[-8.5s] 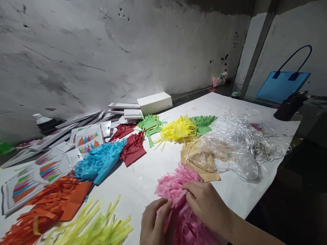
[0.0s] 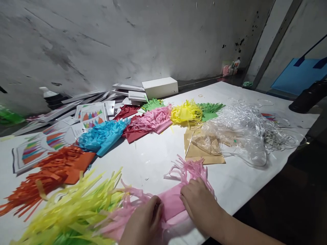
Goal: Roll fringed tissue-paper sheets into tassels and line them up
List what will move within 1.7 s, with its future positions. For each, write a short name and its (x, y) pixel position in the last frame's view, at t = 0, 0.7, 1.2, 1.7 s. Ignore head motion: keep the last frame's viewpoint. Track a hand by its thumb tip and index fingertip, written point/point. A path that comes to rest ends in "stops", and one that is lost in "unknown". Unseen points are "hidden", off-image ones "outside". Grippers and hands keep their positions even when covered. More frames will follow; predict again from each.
left hand: (158, 208)/(160, 217) (158, 196)/(160, 201) (170, 226)/(173, 220) (161, 204)/(163, 214)
right hand: (184, 194)/(185, 201) (184, 204)/(182, 206) (187, 208)/(185, 212) (187, 187)/(187, 191)

